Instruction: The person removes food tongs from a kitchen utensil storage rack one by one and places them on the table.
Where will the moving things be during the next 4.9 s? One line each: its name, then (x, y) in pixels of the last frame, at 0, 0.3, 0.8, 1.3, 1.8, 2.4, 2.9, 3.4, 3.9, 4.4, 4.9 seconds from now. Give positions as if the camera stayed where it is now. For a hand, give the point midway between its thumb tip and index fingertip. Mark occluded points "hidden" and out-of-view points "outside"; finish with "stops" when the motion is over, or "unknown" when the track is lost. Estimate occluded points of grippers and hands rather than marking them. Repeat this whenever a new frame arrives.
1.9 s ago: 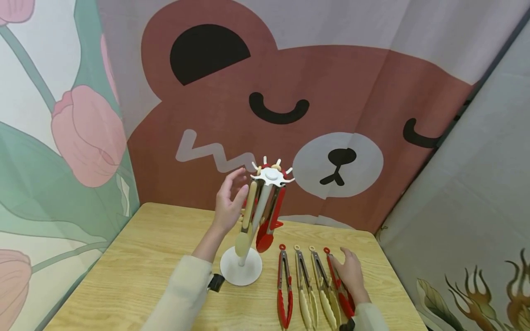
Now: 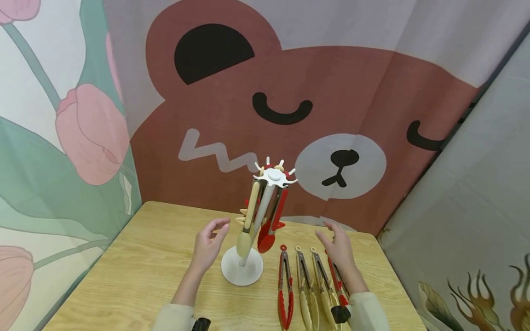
left hand: (231, 223) (233, 226) (233, 230) (235, 233) (235, 235) (237, 237) (240, 239) (234, 228) (248, 216) (255, 213) (255, 210)
right hand: (322, 226) (317, 216) (310, 198) (301, 177) (285, 174) (275, 176) stops

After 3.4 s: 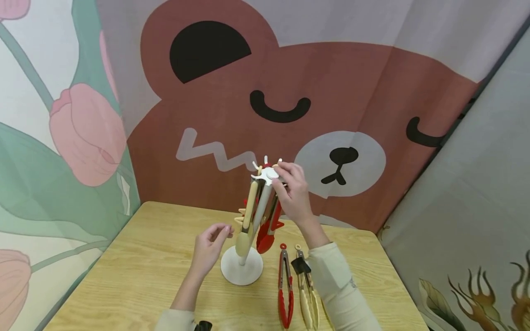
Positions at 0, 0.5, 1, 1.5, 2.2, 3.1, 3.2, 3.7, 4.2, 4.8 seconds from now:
left hand: (232, 228) (246, 216) (253, 213) (253, 209) (254, 209) (253, 211) (253, 210) (252, 210) (248, 206) (247, 204)

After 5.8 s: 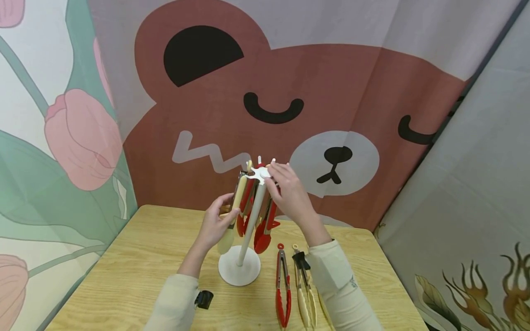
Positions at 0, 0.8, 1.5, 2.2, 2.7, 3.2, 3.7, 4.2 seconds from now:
cream-tipped metal tongs: (234, 211) (228, 207) (221, 213) (218, 221) (215, 230) (214, 235) (209, 246) (207, 254)
left hand: (239, 202) (232, 198) (225, 204) (222, 215) (220, 221) (219, 225) (216, 233) (213, 239)

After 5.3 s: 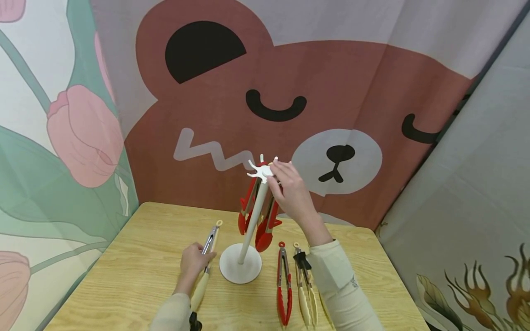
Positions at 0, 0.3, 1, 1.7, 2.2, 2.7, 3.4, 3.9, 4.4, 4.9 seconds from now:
cream-tipped metal tongs: (205, 264) (205, 266) (204, 272) (205, 272) stops
left hand: (211, 254) (210, 256) (211, 263) stops

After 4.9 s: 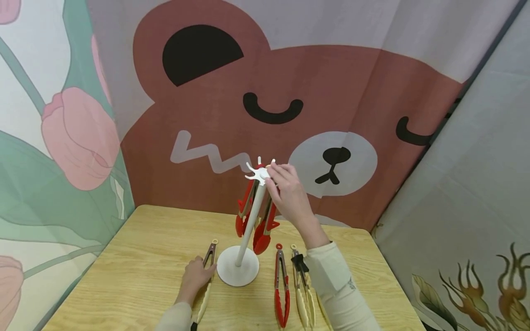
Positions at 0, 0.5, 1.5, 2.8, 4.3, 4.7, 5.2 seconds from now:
left hand: (210, 266) (212, 259) (219, 261) (218, 259) (223, 258) stops
right hand: (268, 174) (268, 174) (269, 173) (271, 174) (278, 176) (280, 175) (283, 174)

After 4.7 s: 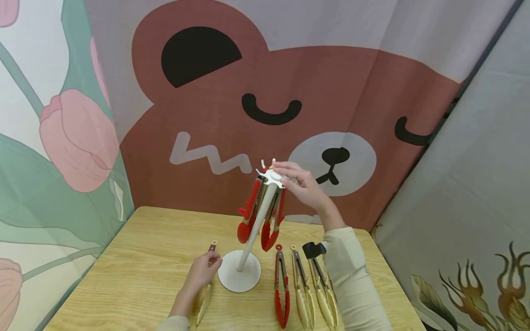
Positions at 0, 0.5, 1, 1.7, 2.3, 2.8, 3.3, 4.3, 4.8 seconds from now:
right hand: (279, 176) (282, 175) (283, 173) (284, 173) (282, 164) (278, 170) (280, 170) stops

